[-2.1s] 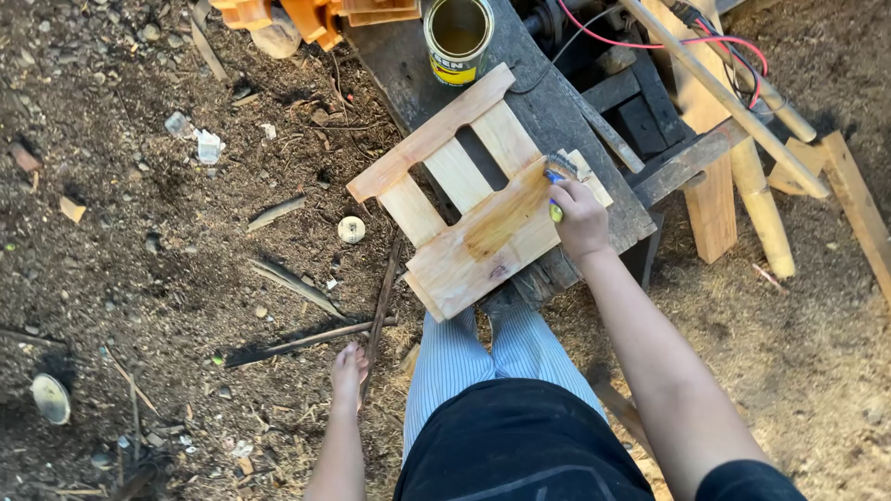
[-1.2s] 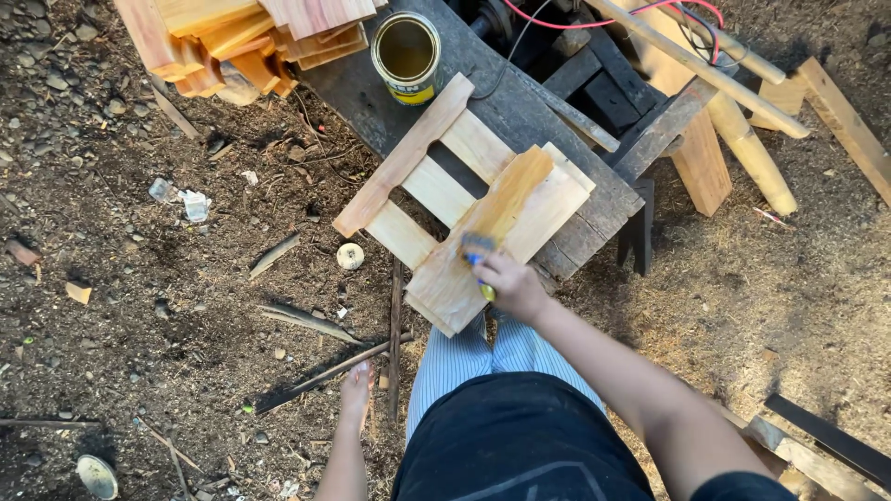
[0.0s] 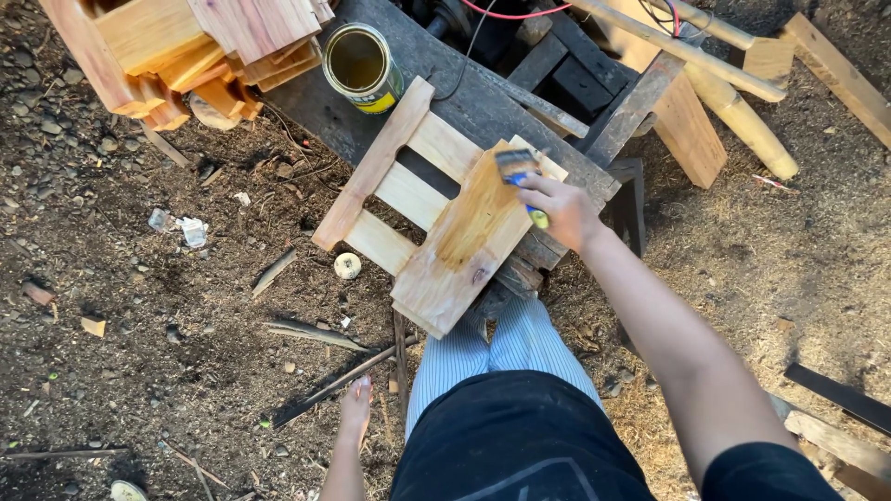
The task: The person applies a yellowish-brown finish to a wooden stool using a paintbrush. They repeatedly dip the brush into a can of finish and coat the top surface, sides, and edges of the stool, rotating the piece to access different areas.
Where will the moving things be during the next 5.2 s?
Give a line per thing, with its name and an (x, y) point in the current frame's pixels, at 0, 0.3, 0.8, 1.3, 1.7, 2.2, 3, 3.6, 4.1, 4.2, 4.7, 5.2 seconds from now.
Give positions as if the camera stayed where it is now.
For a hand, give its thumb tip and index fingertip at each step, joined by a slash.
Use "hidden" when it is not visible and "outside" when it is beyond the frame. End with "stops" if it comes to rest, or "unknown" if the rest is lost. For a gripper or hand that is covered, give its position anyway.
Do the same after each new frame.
paintbrush with blue and yellow handle: (522, 182) (539, 214) (510, 258) (584, 180) (546, 211) (473, 261) (467, 315) (526, 237) (492, 216) (454, 253) (416, 288) (441, 248)
left hand: (368, 377)/(370, 375) (372, 372)/(375, 373) (373, 365)/(376, 364) (375, 374)/(377, 371) (384, 379)/(383, 374) (405, 401)/(403, 397) (425, 409)/(425, 405) (425, 413)/(424, 407) (428, 416)/(428, 413) (430, 417)/(432, 410) (422, 422)/(423, 418) (410, 408)/(412, 402)
right hand: (530, 207)/(520, 197) (544, 240)/(538, 231) (508, 269)/(502, 266) (585, 182)/(589, 182) (544, 220)/(545, 223) (473, 280)/(469, 277) (474, 334)/(469, 333) (531, 255)/(526, 253) (488, 227)/(484, 227) (453, 272)/(446, 273) (426, 303)/(419, 302) (438, 254)/(439, 251)

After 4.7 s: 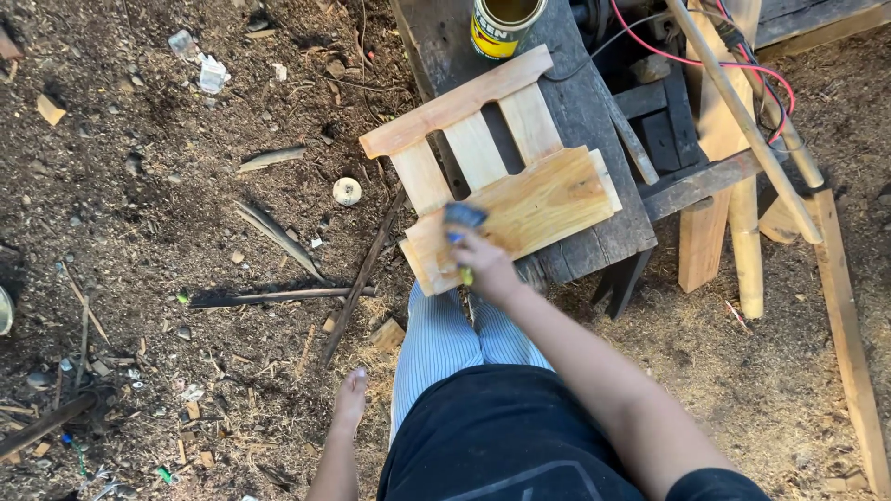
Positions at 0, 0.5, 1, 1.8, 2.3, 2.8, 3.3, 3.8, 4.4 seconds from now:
paintbrush with blue and yellow handle: (459, 239) (506, 218) (476, 237) (566, 201) (604, 189) (588, 195) (518, 209) (488, 240) (481, 220)
left hand: (363, 369)/(360, 367) (354, 351)/(356, 347) (343, 332)/(344, 333) (371, 305)/(370, 303) (367, 303)/(366, 304) (361, 308)/(358, 309) (363, 347)/(360, 347) (365, 370)/(362, 367) (358, 386)/(357, 385)
right hand: (458, 259)/(455, 253) (499, 222)/(502, 220) (477, 235)/(479, 236) (576, 200)/(580, 202) (616, 191)/(622, 201) (593, 198)/(594, 210) (512, 216)/(518, 221) (501, 233)/(508, 238) (493, 213)/(503, 219)

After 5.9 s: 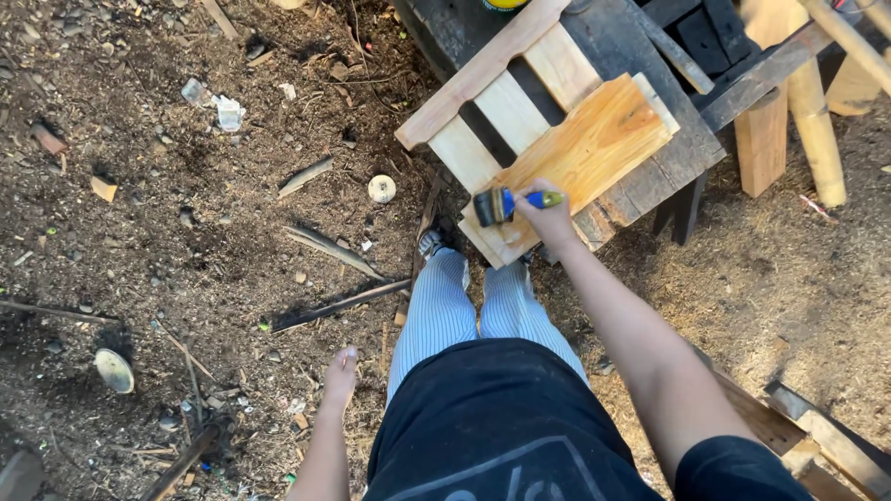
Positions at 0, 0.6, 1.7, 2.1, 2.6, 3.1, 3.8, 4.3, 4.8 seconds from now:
paintbrush with blue and yellow handle: (512, 203) (503, 213) (497, 209) (517, 261) (528, 245) (515, 278) (556, 257) (519, 291) (509, 241)
left hand: (354, 350)/(355, 344) (356, 321)/(356, 317) (429, 233)/(463, 241) (422, 232)/(459, 243) (422, 229)/(460, 241) (422, 228)/(461, 241) (420, 229)/(460, 242) stops
right hand: (508, 204)/(515, 208) (499, 215)/(505, 211) (491, 217)/(496, 209) (522, 269)/(527, 267) (525, 254)/(525, 251) (508, 296)/(507, 289) (542, 264)/(547, 264) (514, 297)/(520, 295) (500, 248)/(502, 251)

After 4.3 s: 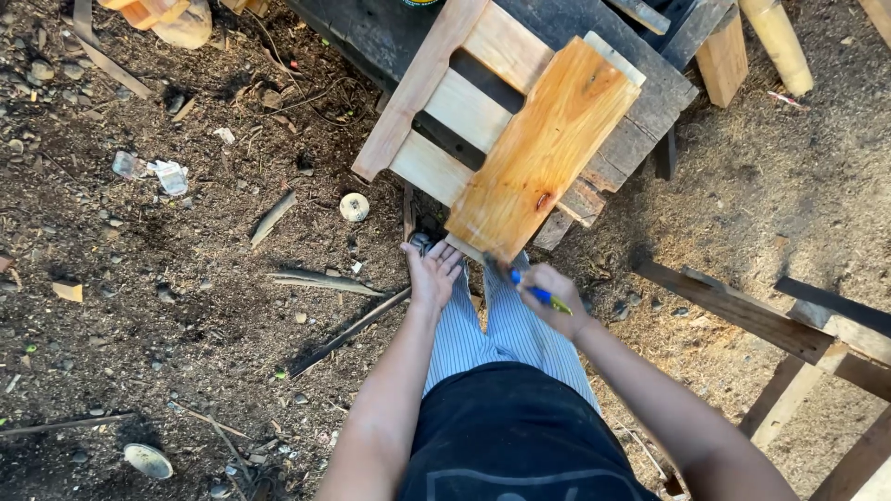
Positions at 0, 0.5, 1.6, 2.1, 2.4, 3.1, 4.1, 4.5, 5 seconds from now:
paintbrush with blue and yellow handle: (521, 280) (496, 231) outside outside outside outside outside outside (443, 124)
slatted wooden stool panel: (494, 132) (489, 123) (474, 111) (472, 113) (474, 110) (465, 115) (488, 134) stops
left hand: (400, 244)/(445, 242) (396, 243)/(443, 237) (402, 247)/(434, 234) (421, 239)/(433, 235) (427, 239)/(433, 233) (419, 243)/(425, 236) (356, 228)/(373, 219) (334, 195)/(356, 190) (321, 193)/(356, 185)
right hand: (518, 287)/(524, 283) (489, 241)/(492, 244) outside outside outside outside outside outside (460, 93)/(458, 96)

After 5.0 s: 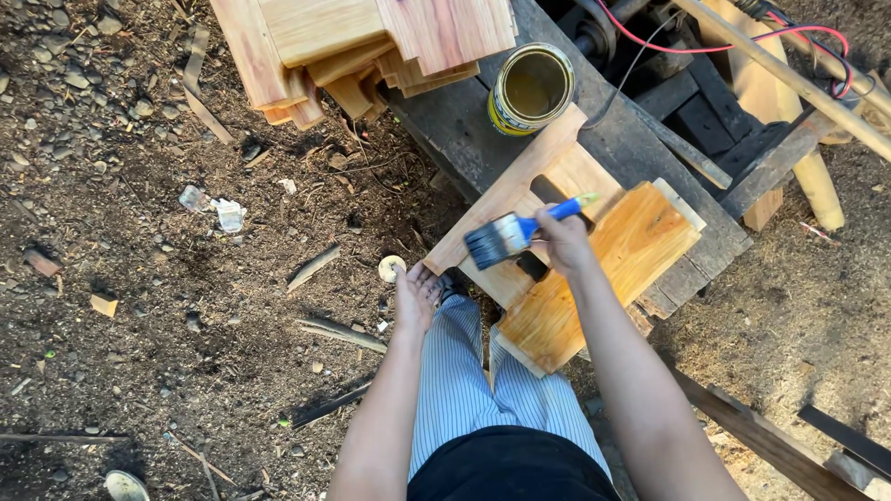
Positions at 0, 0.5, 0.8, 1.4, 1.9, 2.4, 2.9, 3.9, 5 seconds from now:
paintbrush with blue and yellow handle: (523, 230) (537, 211) (559, 201) (484, 318) (487, 315) (500, 287) (529, 252) (628, 169) (576, 221)
slatted wooden stool panel: (557, 245) (555, 246) (560, 259) (568, 255) (568, 262) stops
left hand: (395, 267)/(423, 260) (387, 269)/(421, 262) (388, 281)/(425, 273) (374, 305)/(429, 285) (369, 312)/(424, 292) (365, 310)/(420, 297) (363, 308)/(422, 298) (364, 303)/(419, 300) (363, 304)/(416, 302)
right hand: (545, 208)/(540, 207) (540, 200)/(543, 203) (557, 203)/(566, 194) (477, 332)/(483, 326) (491, 321)/(494, 316) (503, 294)/(502, 290) (534, 253)/(537, 246) (616, 176)/(631, 172) (580, 221)/(586, 217)

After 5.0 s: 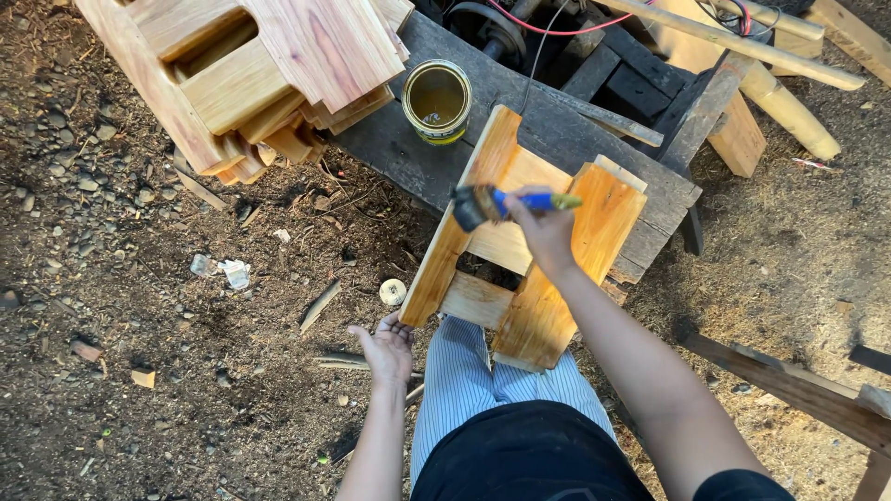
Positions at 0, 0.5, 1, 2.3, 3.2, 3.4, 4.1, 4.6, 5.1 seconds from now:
paintbrush with blue and yellow handle: (505, 205) (578, 124) (555, 126) (566, 139) (528, 229) (545, 225) (495, 230) (586, 163) (574, 214)
right hand: (509, 204)/(514, 199) (577, 117)/(583, 116) (562, 111)/(571, 113) (575, 132)/(580, 144) (535, 225)/(541, 233) (543, 227)/(549, 235) (497, 221)/(508, 228) (590, 154)/(601, 164) (581, 207)/(587, 219)

